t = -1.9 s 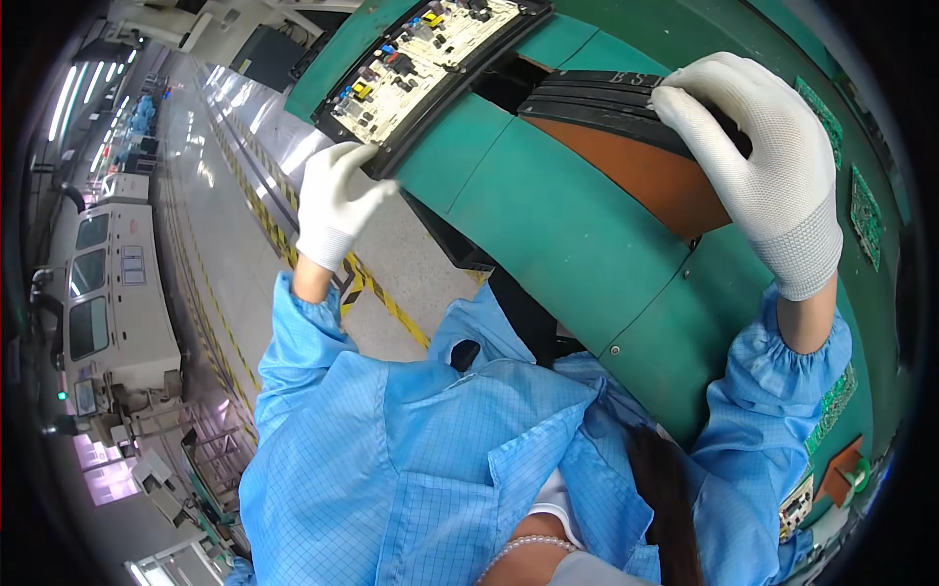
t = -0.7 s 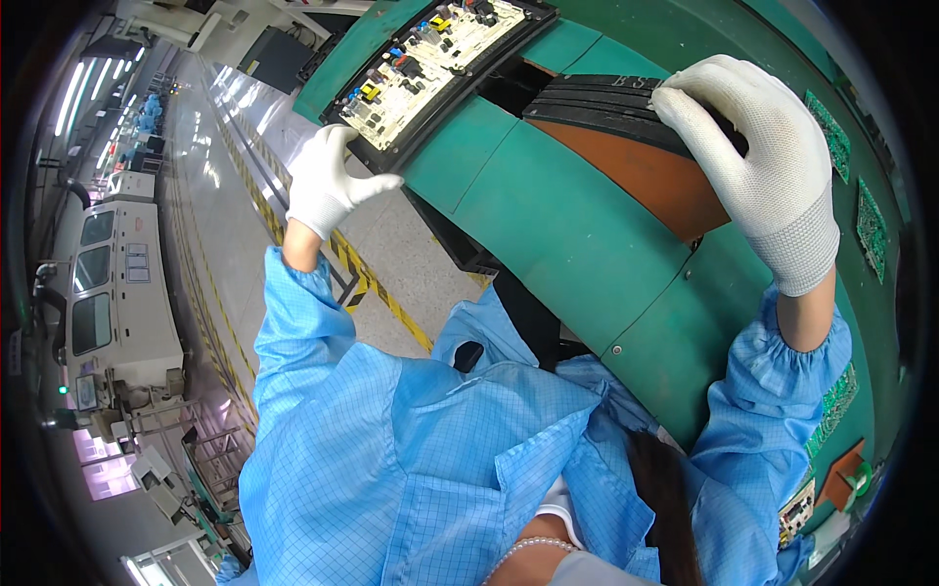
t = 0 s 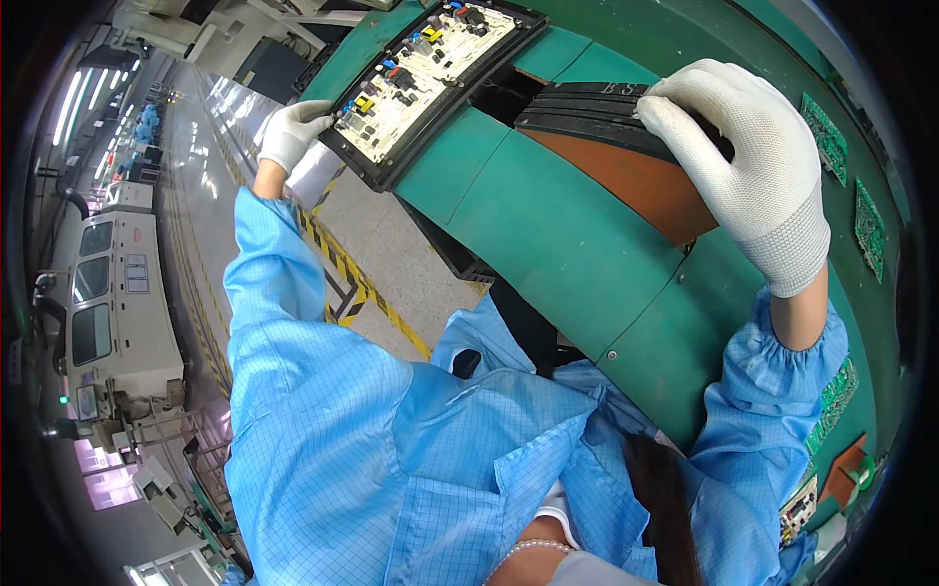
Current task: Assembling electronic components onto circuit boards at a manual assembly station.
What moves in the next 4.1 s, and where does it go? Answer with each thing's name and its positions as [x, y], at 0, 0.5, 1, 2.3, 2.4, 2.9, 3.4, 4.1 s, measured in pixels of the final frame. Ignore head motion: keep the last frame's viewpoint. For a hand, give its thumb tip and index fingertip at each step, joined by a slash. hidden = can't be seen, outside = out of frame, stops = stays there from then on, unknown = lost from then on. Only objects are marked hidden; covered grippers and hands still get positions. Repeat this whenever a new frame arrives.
left hand: [327, 120]/[324, 103] [388, 55]/[377, 51] [398, 47]/[392, 36] [512, 52]/[504, 10] [513, 52]/[504, 12] outside [484, 2]/outside [497, 2]/outside

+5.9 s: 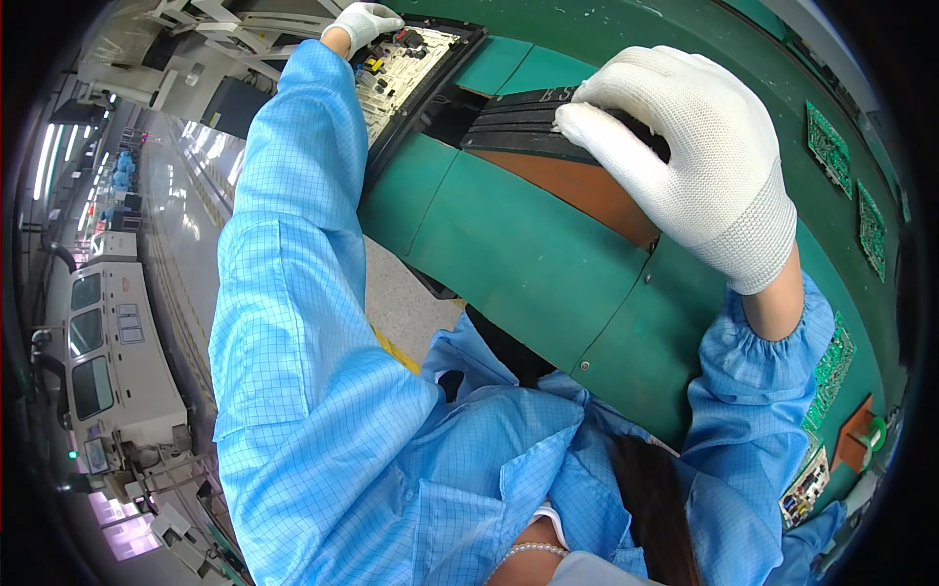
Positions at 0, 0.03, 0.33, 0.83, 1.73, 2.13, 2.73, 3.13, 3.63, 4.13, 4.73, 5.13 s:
left hand: [400, 24]/[395, 24] [400, 25]/[395, 24] [402, 24]/[394, 23] [387, 24]/[387, 22] [400, 24]/[393, 22] [402, 25]/[395, 23] [409, 22]/[392, 22] [402, 21]/[391, 22] [389, 27]/[388, 26] [365, 23]/[368, 20] [383, 32]/[390, 23] [384, 22]/[375, 16]

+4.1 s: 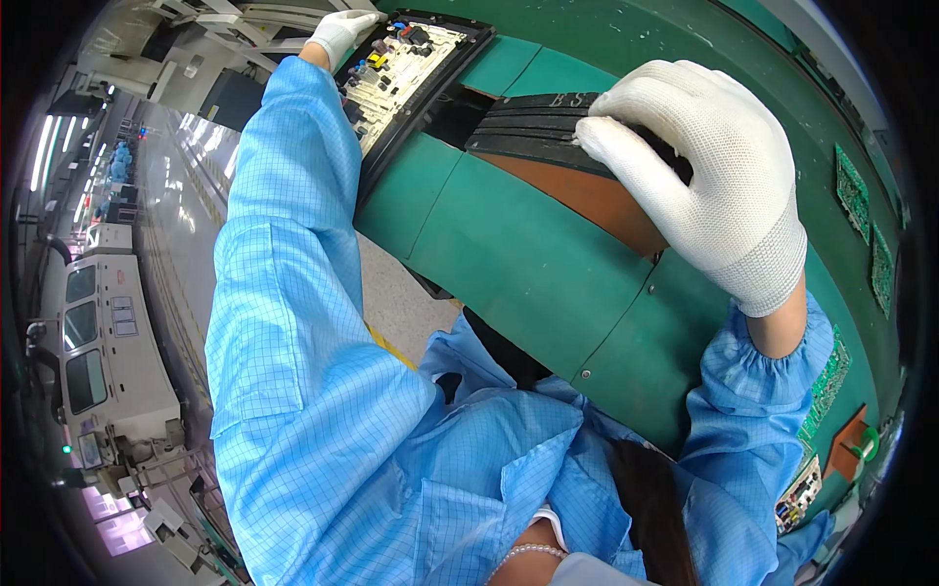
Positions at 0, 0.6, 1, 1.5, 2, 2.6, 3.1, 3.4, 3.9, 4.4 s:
green circuit board with cream component side: [409, 56] [409, 56] [409, 56] [409, 56] [406, 58] [407, 57] [369, 13] [532, 89] [535, 118] [563, 72]
green circuit board with cream component side: [367, 117] [367, 117] [367, 117] [367, 117] [350, 155] [350, 159] [343, 143] [399, 210] [428, 211] [470, 220]
left hand: [369, 18]/[372, 15] [388, 28]/[394, 19] [388, 18]/[379, 12] [370, 74]/[364, 64] [374, 77]/[360, 69] [371, 77]/[353, 64] [333, 54]/[320, 44] [415, 105]/[424, 45] [455, 170]/[479, 88] [472, 116]/[482, 77]
right hand: [597, 138]/[614, 123] [594, 141]/[612, 125] [596, 137]/[615, 124] [589, 136]/[613, 123] [586, 132]/[612, 124] [585, 128]/[610, 123] [583, 135]/[608, 129] [605, 88]/outside [621, 155]/[664, 96] [821, 49]/[805, 30]

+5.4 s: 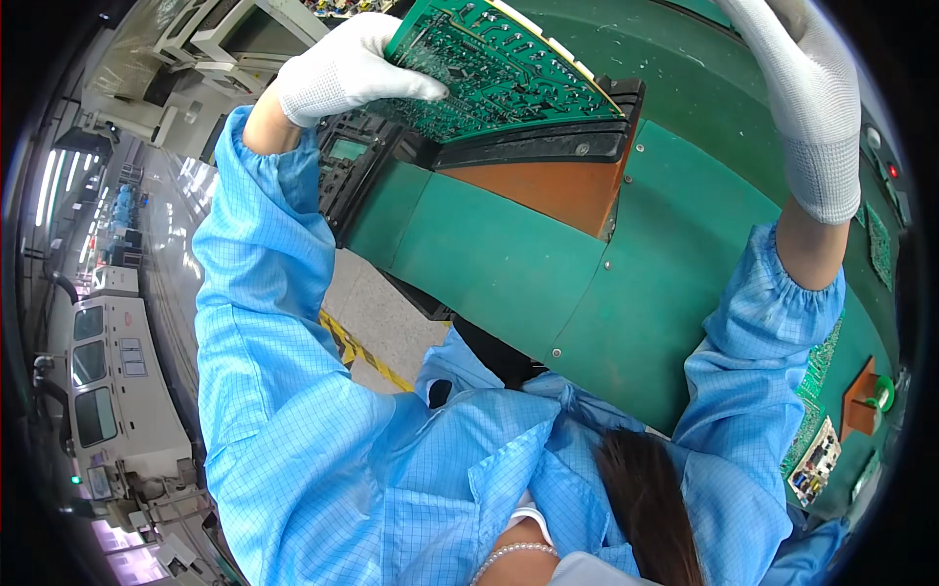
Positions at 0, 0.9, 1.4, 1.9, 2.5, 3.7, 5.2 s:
green circuit board with cream component side: [514, 76] [507, 179] [388, 123] [458, 7] [546, 1] [522, 30] [542, 32]
green circuit board with cream component side: [415, 105] [412, 218] [160, 163] [291, 127] [383, 88] [374, 105] [398, 94]
left hand: [427, 94]/[446, 69] [418, 210]/[435, 169] [214, 100]/[218, 58] [472, 244]/[481, 217] [480, 251]/[486, 229] stops
right hand: outside outside [308, 37]/[377, 15] [362, 46]/outside [465, 6]/outside [453, 28]/outside [466, 21]/outside

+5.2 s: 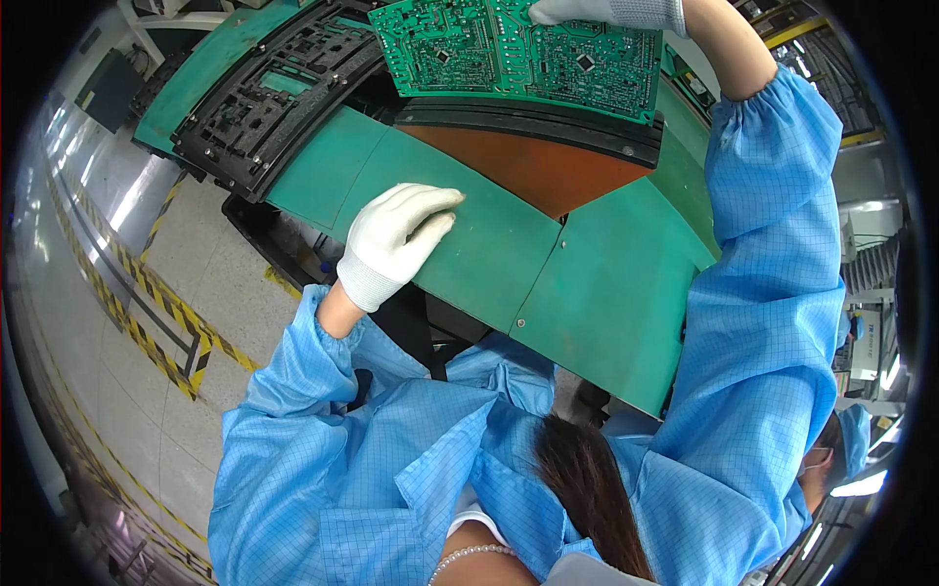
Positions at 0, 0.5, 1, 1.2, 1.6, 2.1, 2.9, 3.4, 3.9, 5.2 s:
green circuit board with cream component side: [587, 59] [463, 90] [699, 265] [689, 316] [745, 248] [688, 156] [712, 157] stops
green circuit board with cream component side: [437, 48] [370, 97] [538, 176] [558, 261] [708, 270] [649, 253] [680, 200] [640, 106] stops
left hand: [443, 222]/[452, 201] [447, 221]/[454, 201] [468, 231]/[448, 159] [563, 268]/[556, 203] [694, 281]/[682, 247] [653, 224]/[645, 219] [642, 178]/[649, 198] [641, 192]/[641, 218] [633, 203]/[631, 221] [635, 213]/[631, 223]
right hand: [535, 21]/[571, 3] [517, 109]/[533, 101] [728, 279]/[736, 242] [699, 314]/[710, 287] [749, 227]/[757, 234] [706, 143]/[707, 155] [718, 169]/[706, 168] [648, 108]/[662, 112] [714, 395]/[685, 346] [695, 336]/[675, 321]

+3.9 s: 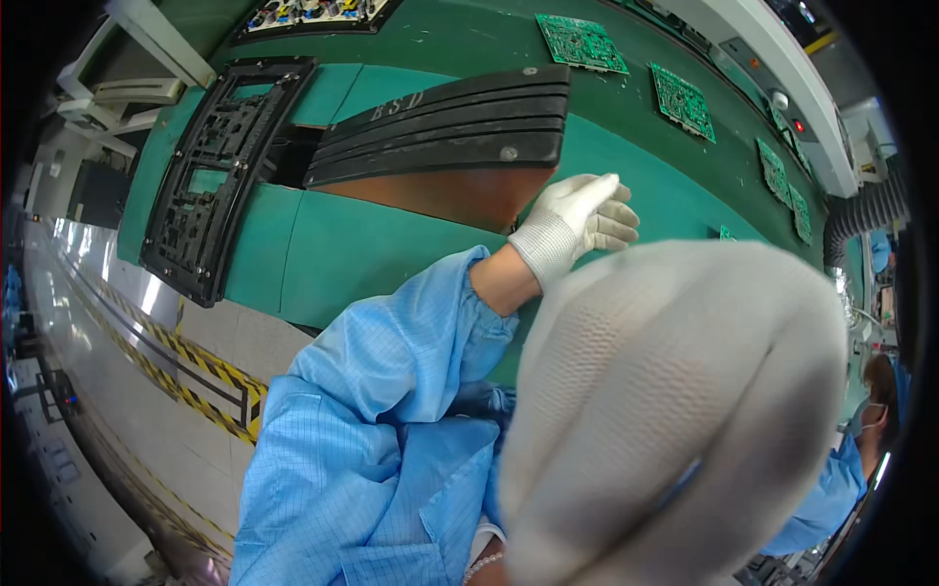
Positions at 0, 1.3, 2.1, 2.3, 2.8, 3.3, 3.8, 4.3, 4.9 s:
left hand: [609, 177]/[617, 196] [612, 190]/[614, 200] [612, 184]/[611, 194] [612, 188]/[612, 197] [604, 188]/[612, 196] [611, 186]/[618, 202] [569, 177]/[588, 180] [560, 179]/[590, 171] [570, 170]/[600, 159]
right hand: [666, 499]/[618, 443] [606, 458]/[553, 454] [589, 397]/[551, 372] [583, 383]/[550, 356] [562, 330]/[529, 300] [530, 256]/[504, 223] [481, 113]/[512, 107] [466, 155]/[516, 117] [465, 160]/[510, 110]

